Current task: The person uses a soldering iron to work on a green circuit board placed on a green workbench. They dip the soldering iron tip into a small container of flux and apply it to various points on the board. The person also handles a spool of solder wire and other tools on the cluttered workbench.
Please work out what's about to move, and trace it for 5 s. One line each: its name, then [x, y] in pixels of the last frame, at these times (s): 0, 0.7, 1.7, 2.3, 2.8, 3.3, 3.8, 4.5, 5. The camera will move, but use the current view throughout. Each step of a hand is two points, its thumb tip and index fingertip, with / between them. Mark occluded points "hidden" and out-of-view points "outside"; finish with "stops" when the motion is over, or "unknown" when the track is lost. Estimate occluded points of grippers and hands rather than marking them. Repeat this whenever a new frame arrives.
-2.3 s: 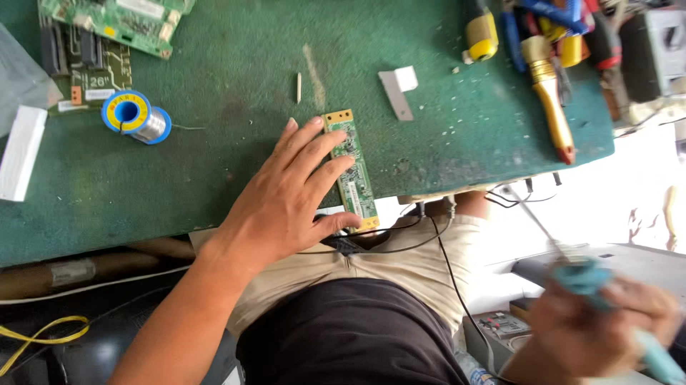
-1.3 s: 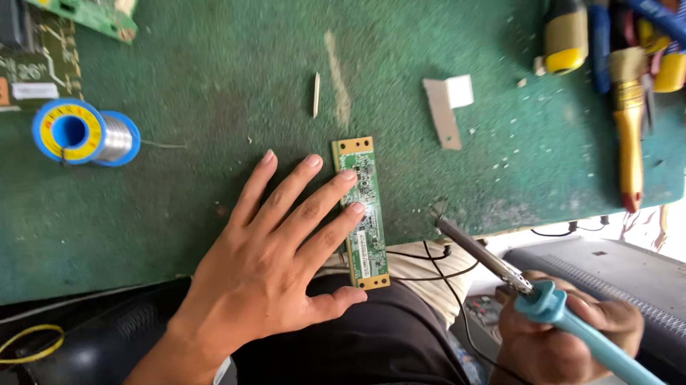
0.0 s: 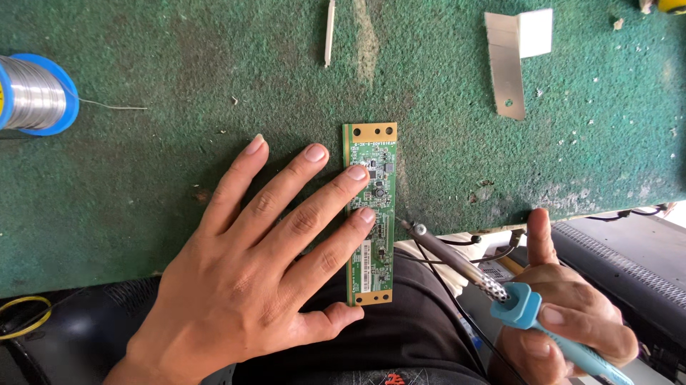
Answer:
narrow green circuit board: [371, 214] [368, 209] [368, 206] [368, 204] [370, 208] [379, 204] [364, 213] [361, 316] [361, 316]
soldering iron with light blue handle: [517, 306] [507, 308] [505, 310] [501, 316] [493, 321] [552, 335] [565, 313] [518, 365] [499, 355]
left hand: [373, 307]/[366, 214] [373, 304]/[366, 221] [374, 307]/[367, 218] [377, 307]/[368, 217] [377, 305]/[369, 219] [315, 279]/[365, 229] [309, 250]/[349, 215] [329, 347]/[343, 293] [330, 335]/[364, 307]
right hand: [543, 334]/[552, 320] [536, 337]/[538, 320] [532, 344]/[541, 328] [516, 318]/[533, 311] [504, 333]/[519, 318] [570, 274]/[565, 328] [605, 346]/[600, 345] outside outside

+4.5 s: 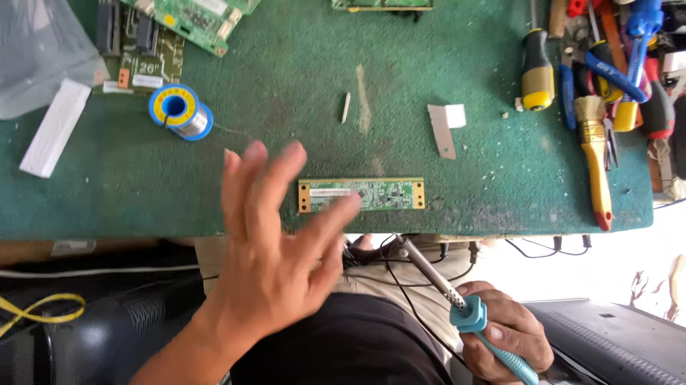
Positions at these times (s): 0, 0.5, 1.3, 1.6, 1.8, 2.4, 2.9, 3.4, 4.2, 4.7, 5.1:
narrow green circuit board: [361, 195] [361, 195] [350, 179] [349, 189] [349, 188] [350, 191] stops
soldering iron with light blue handle: [468, 314] [457, 313] [472, 267] [473, 275] [470, 276] [465, 276] [464, 272] stops
left hand: [340, 232]/[351, 191] [341, 230]/[360, 205] [340, 213]/[337, 174] [328, 202]/[328, 200] [327, 201]/[327, 203] [329, 201]/[328, 205] [329, 201]/[328, 205] [330, 201]/[328, 205] [322, 204]/[330, 202] stops
right hand: [476, 337]/[493, 331] [461, 344]/[476, 342] [490, 284]/[494, 274] [496, 287]/[498, 278] [493, 288]/[493, 279] [491, 286]/[484, 276] [487, 283]/[485, 275] [490, 284]/[486, 274] [489, 279]/[488, 272] stops

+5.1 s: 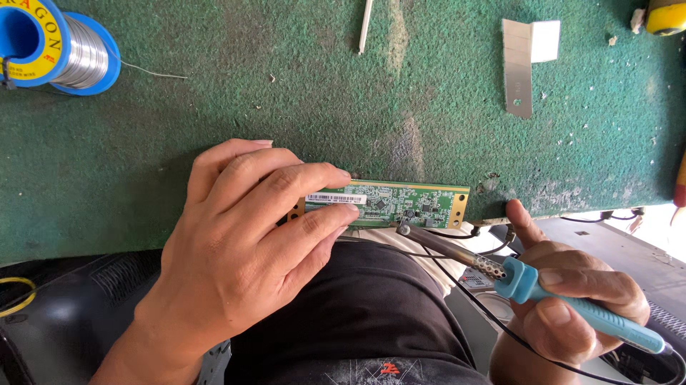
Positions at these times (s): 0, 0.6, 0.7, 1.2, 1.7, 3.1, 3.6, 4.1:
narrow green circuit board: [378, 203] [378, 204] [378, 204] [379, 206] [379, 187] [385, 167] stops
soldering iron with light blue handle: [517, 280] [518, 282] [518, 281] [525, 286] [524, 332] outside outside [637, 133]
left hand: [332, 216]/[341, 213] [334, 214]/[343, 212] [335, 214]/[344, 212] [335, 215]/[344, 213] [351, 275]/[324, 250] unknown
right hand: [549, 298]/[552, 290] [552, 299]/[553, 290] [553, 299]/[552, 290] [561, 302]/[560, 292] [530, 363]/[554, 354] outside unknown

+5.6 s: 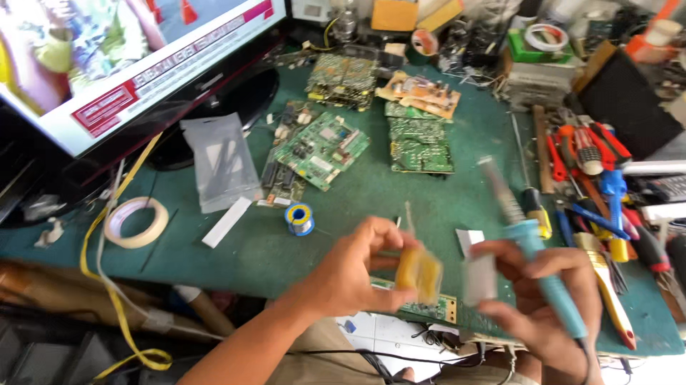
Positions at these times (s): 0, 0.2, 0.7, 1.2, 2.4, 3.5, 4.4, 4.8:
soldering iron with light blue handle: [525, 235] [525, 240] [482, 242] [483, 243] [544, 275] stops
small square tub of yellow flux: [418, 274] [412, 252] [433, 269] [436, 276] [360, 236] stops
left hand: [411, 305]/[393, 255] [399, 278]/[393, 225] [425, 299]/[417, 240] [417, 308]/[420, 253] [359, 257]/[353, 219] [362, 259]/[361, 230] stops
right hand: [477, 318]/[519, 281] [487, 306]/[532, 273] [459, 310]/[501, 279] [460, 312]/[498, 273] [559, 279]/[559, 278] [556, 293]/[562, 293] stops

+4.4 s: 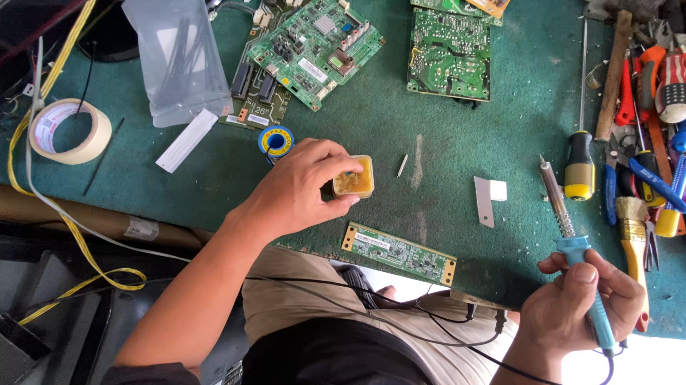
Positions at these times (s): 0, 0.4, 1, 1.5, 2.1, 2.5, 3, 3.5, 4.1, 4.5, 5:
soldering iron with light blue handle: [573, 248] [575, 248] [578, 246] [580, 245] [467, 248] stops
left hand: [352, 197]/[359, 170] [356, 201]/[358, 164] [385, 281]/[392, 251] [396, 280]/[396, 261] [404, 283]/[394, 262] [390, 277]/[381, 257] [397, 285]/[391, 254] [390, 283]/[382, 261] [392, 290]/[399, 262] [382, 290]/[389, 261] [387, 288]/[389, 257]
right hand: [588, 272]/[594, 268] [591, 272]/[597, 269] [597, 269]/[600, 269] [598, 269]/[603, 266] [432, 277]/[456, 264] [431, 277]/[455, 267] stops

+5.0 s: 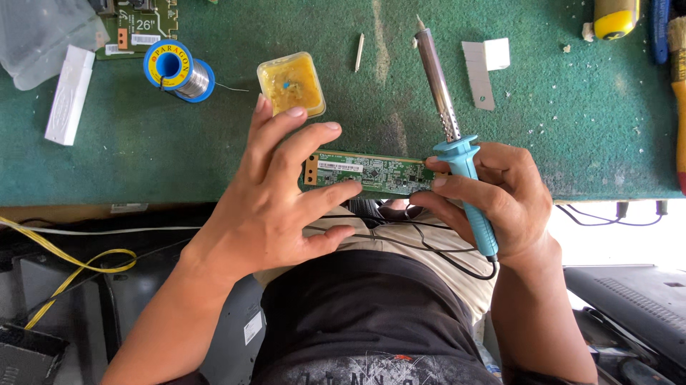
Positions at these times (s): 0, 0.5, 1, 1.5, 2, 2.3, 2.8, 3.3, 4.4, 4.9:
narrow green circuit board: [372, 173] [373, 174] [375, 176] [373, 176] [372, 175] [372, 175] [370, 175] [370, 175] [354, 157] [349, 156]
soldering iron with light blue handle: [458, 151] [456, 151] [455, 151] [455, 152] [456, 152] [457, 152] [458, 149] [458, 152] [551, 191] [521, 223]
left hand: [360, 225]/[354, 188] [360, 228]/[350, 194] [374, 233]/[380, 193] [372, 234]/[362, 194] [350, 233]/[353, 193] [338, 229]/[332, 194] [328, 243]/[321, 195] [328, 240]/[322, 198] [315, 170]/[311, 139] [310, 165]/[311, 147]
right hand: [415, 199]/[443, 184] [419, 197]/[445, 181] [418, 198]/[443, 182] [420, 197]/[444, 183] [418, 198]/[444, 185] [418, 198]/[443, 185] [416, 202]/[442, 187] [416, 200]/[446, 185] [586, 212]/[575, 196] [536, 253]/[564, 232]

